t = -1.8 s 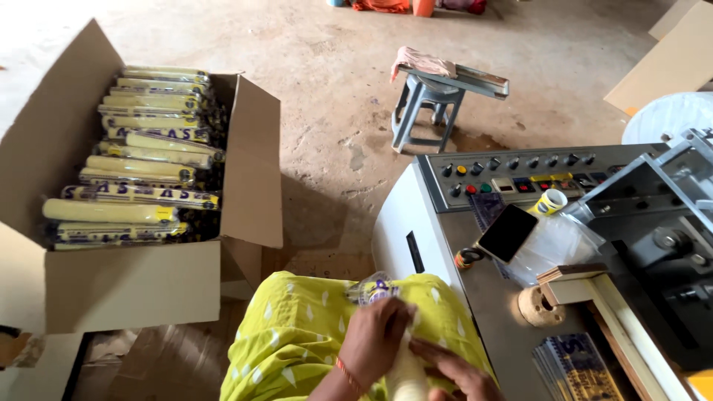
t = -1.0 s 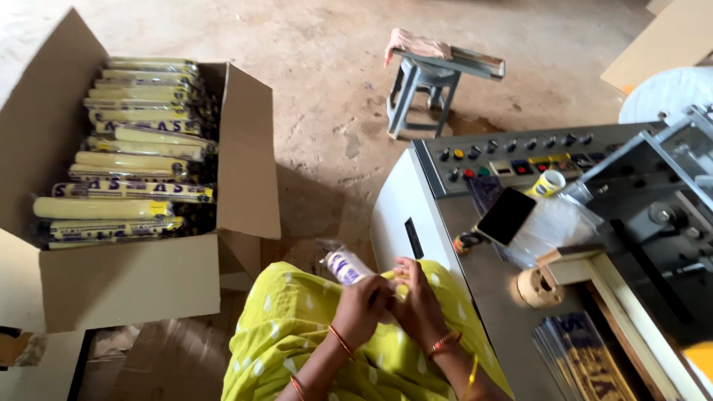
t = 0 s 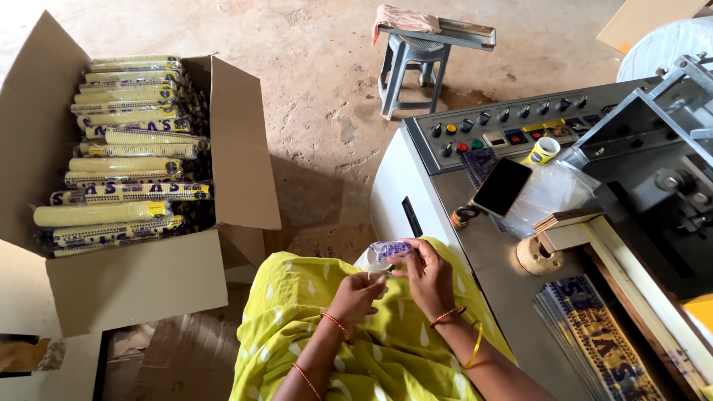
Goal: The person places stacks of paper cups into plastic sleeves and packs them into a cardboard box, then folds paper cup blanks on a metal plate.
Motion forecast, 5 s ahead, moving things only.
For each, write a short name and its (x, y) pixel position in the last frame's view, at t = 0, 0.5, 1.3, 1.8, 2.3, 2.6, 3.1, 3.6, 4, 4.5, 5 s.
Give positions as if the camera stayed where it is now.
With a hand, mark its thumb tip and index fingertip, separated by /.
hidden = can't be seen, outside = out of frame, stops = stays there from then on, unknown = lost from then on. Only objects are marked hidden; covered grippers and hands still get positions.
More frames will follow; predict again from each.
stack of paper cups in printed plastic sleeve: (381, 257) (368, 248) (374, 269) (382, 273) (377, 268) (377, 269) (368, 270) (339, 202) (217, 206) (201, 149) (201, 149)
left hand: (381, 281)/(384, 281) (355, 269)/(364, 255) (379, 279)/(377, 269) (375, 272)/(383, 257) (363, 260)/(372, 262) (368, 262)/(375, 264) (356, 253)/(356, 230) (386, 265)/(357, 234) (243, 193)/(240, 205) (313, 237)/(308, 244) (377, 271)/(368, 261)
right hand: (406, 249)/(399, 242) (407, 252)/(400, 246) (387, 260)/(384, 253) (389, 257)/(385, 251) (383, 272)/(385, 265) (381, 263)/(387, 274) (404, 266)/(404, 279) (471, 239)/(457, 247) (385, 257)/(383, 262) (387, 256)/(386, 262) (453, 248)/(453, 246)

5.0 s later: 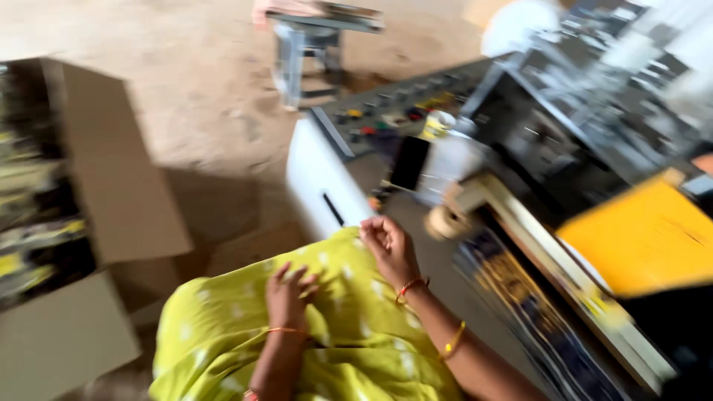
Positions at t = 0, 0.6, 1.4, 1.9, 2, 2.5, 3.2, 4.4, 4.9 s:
empty clear plastic sleeve with purple print: (524, 312) (524, 312) (537, 330) (509, 300) (426, 252) (381, 246) (395, 238) (371, 241) (370, 240)
short stack of yellow paper cups: hidden (600, 303) (488, 186) stops
left hand: (298, 272)/(287, 263) (304, 266)/(295, 260) (299, 268)/(296, 262) (307, 261)/(310, 259) (303, 256)/(311, 260) (321, 269)/(325, 276) (335, 269)/(317, 278) (307, 251)/(307, 250) (317, 250)/(313, 262)
right hand: (365, 233)/(365, 230) (613, 301)/(658, 333) (482, 266)/(486, 265) (443, 241)/(442, 237) (371, 275)/(370, 265) (343, 295)/(339, 281) (333, 252)/(335, 249) (322, 265)/(334, 272) (322, 259)/(330, 266)

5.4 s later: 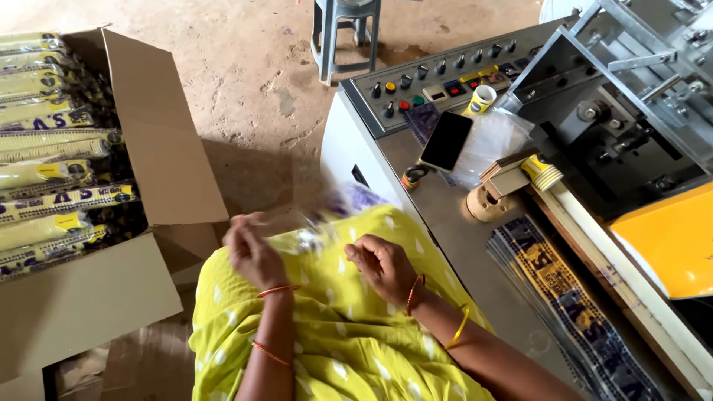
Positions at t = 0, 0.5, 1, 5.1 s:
empty clear plastic sleeve with purple print: (321, 217) (332, 239) (332, 238) hidden
left hand: (247, 221)/(264, 225) (314, 219)/(315, 229) (309, 218)/(314, 217) unknown
right hand: (348, 253)/(355, 262) (350, 250)/(356, 254) (352, 254)/(356, 246) outside

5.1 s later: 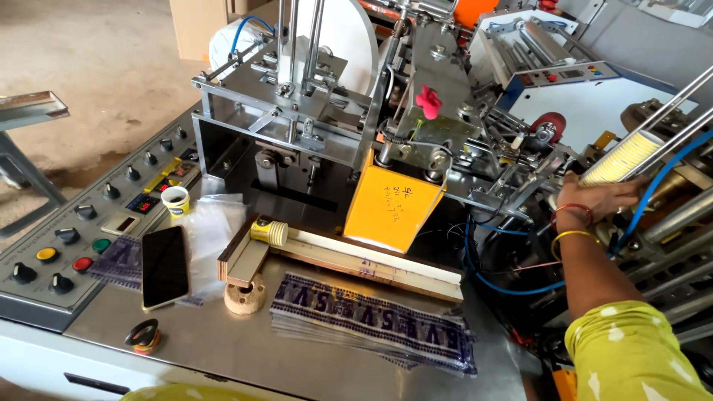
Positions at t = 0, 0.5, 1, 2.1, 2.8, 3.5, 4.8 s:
long stack of yellow paper cups: (618, 163) (549, 204) (488, 242) (303, 247) stops

